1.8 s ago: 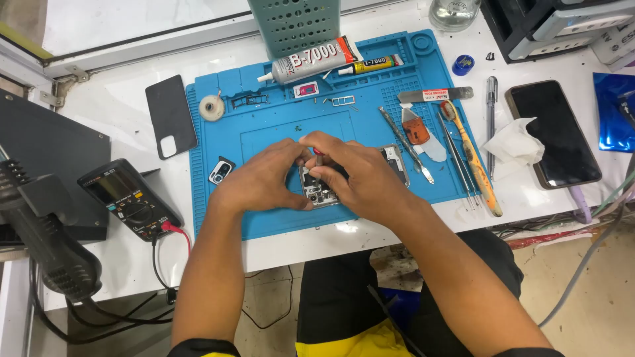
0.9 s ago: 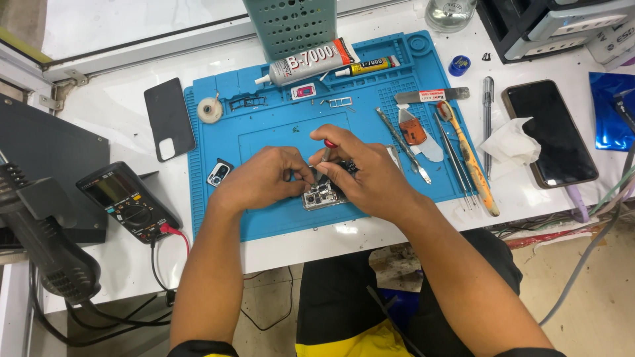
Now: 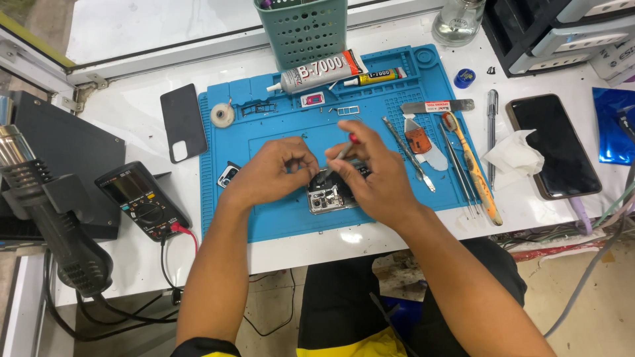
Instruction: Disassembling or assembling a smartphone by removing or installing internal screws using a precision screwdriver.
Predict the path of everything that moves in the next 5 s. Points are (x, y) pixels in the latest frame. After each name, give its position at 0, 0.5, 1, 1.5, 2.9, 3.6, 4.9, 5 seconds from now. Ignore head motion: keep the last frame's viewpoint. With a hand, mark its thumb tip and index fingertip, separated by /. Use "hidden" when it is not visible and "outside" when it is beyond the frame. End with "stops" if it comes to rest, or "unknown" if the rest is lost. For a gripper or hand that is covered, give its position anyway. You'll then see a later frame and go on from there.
silver precision screwdriver with red cap: (340, 155) (372, 134) (373, 135) (375, 138) (333, 179) (317, 192) (317, 189) (318, 187)
left hand: (309, 172)/(320, 171) (323, 164)/(328, 157) (323, 165)/(329, 160) (328, 163)/(333, 160) (304, 153)/(321, 142) (304, 154)/(323, 141) (309, 161)/(328, 152) (309, 160)/(326, 152)
right hand: (336, 163)/(341, 123) (368, 137)/(400, 96) (368, 138)/(402, 96) (368, 142)/(401, 100) (330, 188)/(324, 150) (319, 206)/(301, 180) (315, 197)/(294, 170) (315, 198)/(303, 170)

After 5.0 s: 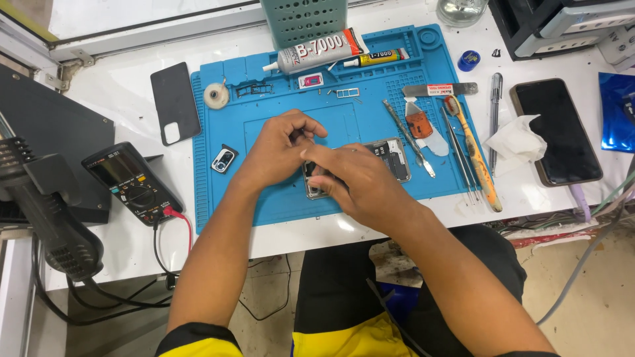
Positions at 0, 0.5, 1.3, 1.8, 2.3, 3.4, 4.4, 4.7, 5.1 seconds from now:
silver precision screwdriver with red cap: (316, 169) (319, 168) (403, 111) (424, 104) (430, 107) (439, 110) (429, 115) stops
silver and black camera lens cover: (223, 160) (223, 160) (223, 160) (223, 160) hidden (326, 185) stops
left hand: (307, 142)/(325, 133) (308, 142)/(325, 134) (313, 140)/(327, 131) (298, 119)/(306, 113) (234, 143)/(222, 133) (327, 195)/(331, 176) (318, 185)/(318, 180) stops
right hand: (313, 180)/(301, 150) (312, 181)/(303, 151) (397, 113)/(423, 66) (420, 98)/(450, 65) (423, 102)/(455, 70) (430, 105)/(463, 73) (423, 110)/(450, 77) (419, 110)/(448, 78) (417, 112)/(445, 78)

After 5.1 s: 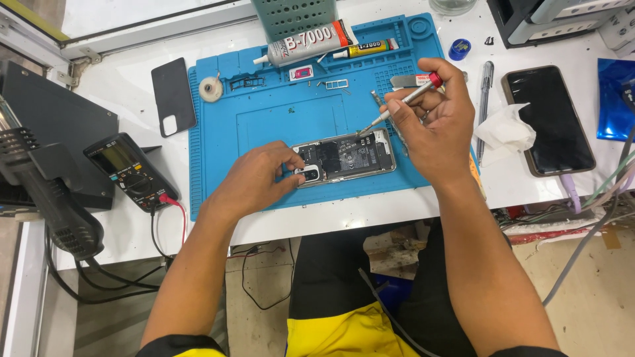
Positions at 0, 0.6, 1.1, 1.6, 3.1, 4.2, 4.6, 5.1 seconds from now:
silver precision screwdriver with red cap: (401, 105) (390, 107) (391, 109) (387, 108) (384, 109) (396, 106) (420, 92) (363, 115)
left hand: (302, 178)/(302, 172) (299, 176)/(302, 178) (312, 180)/(300, 163) (313, 181)/(306, 136) (307, 178)/(296, 119) (303, 178)/(308, 134) (306, 190)/(306, 140) (304, 141)/(307, 133)
right hand: (390, 100)/(418, 67) (382, 102)/(405, 70) (382, 104)/(406, 72) (376, 105)/(398, 73) (376, 103)/(398, 72) (388, 101)/(412, 70) (414, 84)/(448, 55) (359, 113)/(383, 78)

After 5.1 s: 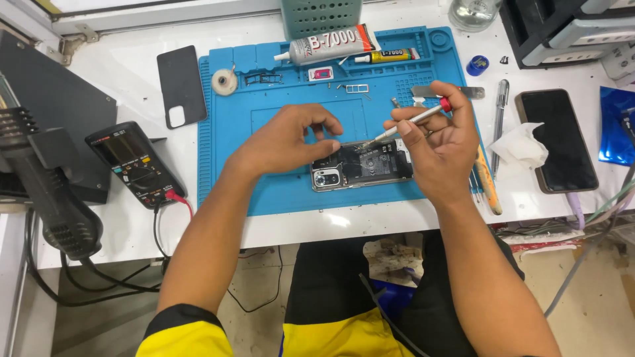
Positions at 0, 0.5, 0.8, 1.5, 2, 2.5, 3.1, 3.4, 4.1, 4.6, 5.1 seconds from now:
silver precision screwdriver with red cap: (406, 124) (394, 127) (392, 127) (400, 124) (406, 123) (407, 123) (406, 128) (405, 129) (402, 130) (375, 145) (372, 145)
left hand: (337, 146)/(339, 137) (347, 154)/(351, 150) (348, 149)/(351, 153) (334, 133)/(341, 144) (345, 137)/(351, 151) (346, 137)/(348, 153) (346, 133)/(349, 153) (345, 135)/(350, 151) (342, 134)/(356, 148) (327, 174)/(332, 131) (328, 176)/(332, 133)
right hand: (403, 122)/(430, 88) (389, 125)/(416, 94) (388, 127)/(414, 94) (399, 119)/(429, 92) (403, 123)/(436, 93) (402, 123)/(433, 94) (401, 132)/(440, 98) (401, 131)/(439, 97) (400, 131)/(436, 97) (374, 145)/(391, 108) (371, 146)/(382, 111)

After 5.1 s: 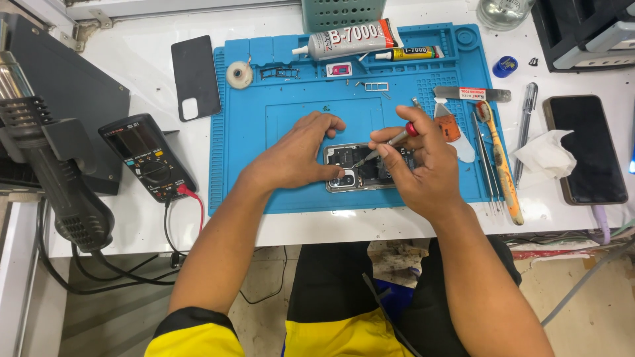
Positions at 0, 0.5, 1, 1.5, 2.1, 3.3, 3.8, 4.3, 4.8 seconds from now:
silver precision screwdriver with red cap: (385, 147) (371, 136) (371, 139) (374, 139) (376, 141) (405, 127) (407, 127) (414, 124) (409, 127)
left hand: (337, 176)/(342, 132) (335, 176)/(344, 132) (335, 175)/(344, 130) (334, 174)/(342, 127) (335, 174)/(343, 126) (356, 159)/(361, 151) (356, 153)/(362, 151) (357, 147)/(364, 151) (353, 151)/(357, 154)
right hand: (383, 148)/(398, 112) (359, 144)/(368, 106) (360, 146)/(365, 106) (366, 138)/(372, 100) (364, 142)/(375, 111) (396, 129)/(432, 85) (399, 128)/(437, 85) (408, 125)/(451, 84) (400, 130)/(437, 89)

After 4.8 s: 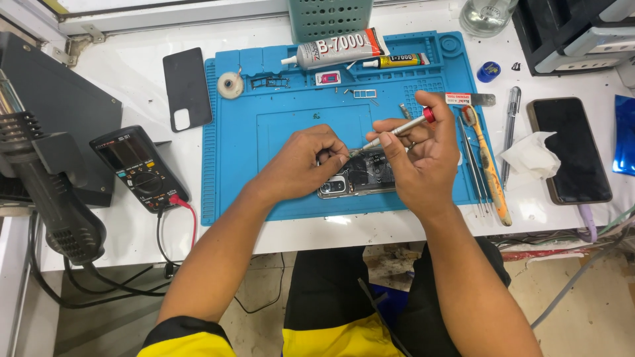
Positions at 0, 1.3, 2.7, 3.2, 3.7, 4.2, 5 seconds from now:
silver precision screwdriver with red cap: (394, 133) (373, 162) hidden hidden hidden hidden hidden
left hand: (342, 157)/(346, 160) (336, 188)/(346, 148) (338, 190)/(346, 157) (340, 188)/(341, 159) (339, 190)/(341, 158) stops
right hand: (385, 136)/(419, 95) (365, 168)/(373, 128) (364, 177)/(340, 170) (347, 184)/(327, 156) (343, 185)/(324, 149) (329, 188)/(333, 148) (343, 179)/(349, 153)

